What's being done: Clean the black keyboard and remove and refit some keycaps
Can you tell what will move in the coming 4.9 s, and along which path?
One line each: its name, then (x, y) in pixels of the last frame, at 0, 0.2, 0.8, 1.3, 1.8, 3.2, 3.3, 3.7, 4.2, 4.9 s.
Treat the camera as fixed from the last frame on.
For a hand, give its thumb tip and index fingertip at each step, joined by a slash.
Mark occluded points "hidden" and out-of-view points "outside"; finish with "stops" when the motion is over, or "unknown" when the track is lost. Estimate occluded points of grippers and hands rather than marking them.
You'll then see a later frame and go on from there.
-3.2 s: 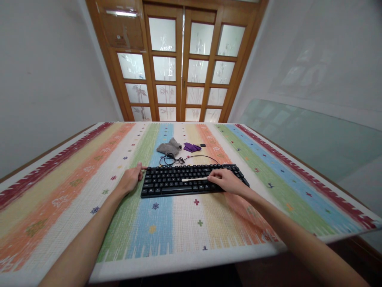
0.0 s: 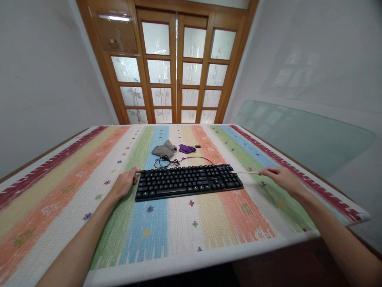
long cotton swab: (247, 172) (236, 175) (245, 176) (254, 171) (199, 179) (166, 186) (170, 186) (185, 185) (203, 183) (225, 176)
right hand: (261, 170)/(260, 176) (248, 173)/(248, 179) (255, 175)/(256, 180) (268, 171)/(266, 176) (211, 176)/(213, 181) (179, 183)/(178, 187) (183, 183)/(182, 187) (197, 181)/(197, 185) (215, 181)/(216, 185) (237, 174)/(239, 181)

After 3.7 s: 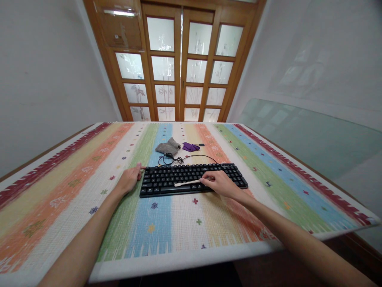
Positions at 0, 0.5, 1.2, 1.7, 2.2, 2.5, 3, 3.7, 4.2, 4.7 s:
long cotton swab: (189, 183) (207, 182) (229, 174) (180, 180) (151, 186) (158, 187) (180, 184) (203, 183) (217, 182) hidden
right hand: (201, 179)/(201, 183) (219, 179)/(220, 184) (242, 174)/(244, 180) (195, 179)/(195, 183) (164, 185)/(164, 187) (174, 187)/(182, 196) (193, 183)/(203, 193) (216, 183)/(218, 191) (231, 183)/(232, 191) unknown

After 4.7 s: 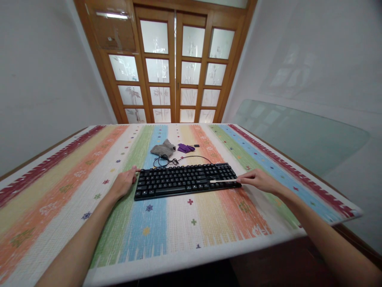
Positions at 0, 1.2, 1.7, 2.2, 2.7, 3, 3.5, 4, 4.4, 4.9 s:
long cotton swab: hidden (242, 179) (249, 177) (221, 175) (156, 196) (154, 194) (173, 192) (198, 191) (214, 190) (229, 187)

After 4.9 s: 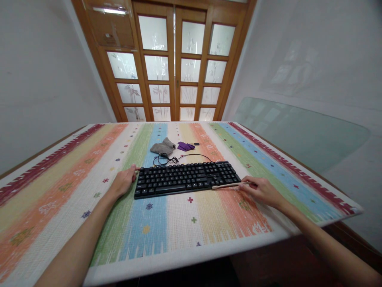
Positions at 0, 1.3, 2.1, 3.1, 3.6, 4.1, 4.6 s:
long cotton swab: (229, 185) (254, 170) (221, 150) (214, 152) (215, 153) stops
left hand: (135, 164)/(133, 180) (135, 164)/(135, 180) (135, 165)/(139, 175) stops
right hand: (240, 185)/(242, 188) (268, 173)/(270, 179) (230, 154)/(229, 158) (224, 156)/(221, 155) (227, 154)/(225, 156) (228, 158)/(224, 164) (229, 159)/(225, 164)

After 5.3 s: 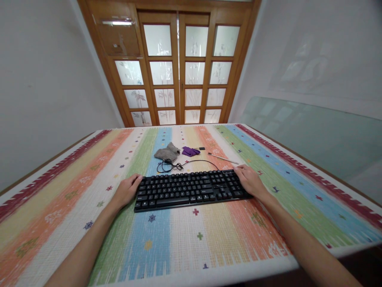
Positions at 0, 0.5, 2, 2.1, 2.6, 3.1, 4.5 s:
purple cleaning gel: (190, 151) (190, 151) (188, 151) (188, 152) (190, 153) (185, 147) (143, 176)
right hand: (235, 169)/(231, 175) (235, 169)/(232, 174) (193, 156)/(193, 151) (192, 157)/(191, 151) (194, 156)/(194, 154) (187, 151)/(187, 152) (151, 176)/(151, 178)

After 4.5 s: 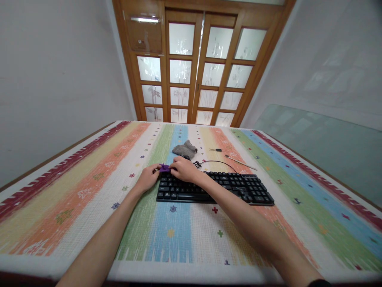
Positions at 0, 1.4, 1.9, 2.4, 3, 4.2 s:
purple cleaning gel: (165, 168) (174, 170) (179, 166) (180, 170) (185, 171) (188, 168)
right hand: (171, 169)/(171, 171) (182, 174)/(177, 173) (185, 168)/(181, 167) (188, 173)/(183, 174) (192, 173)/(188, 174) (194, 166)/(188, 165)

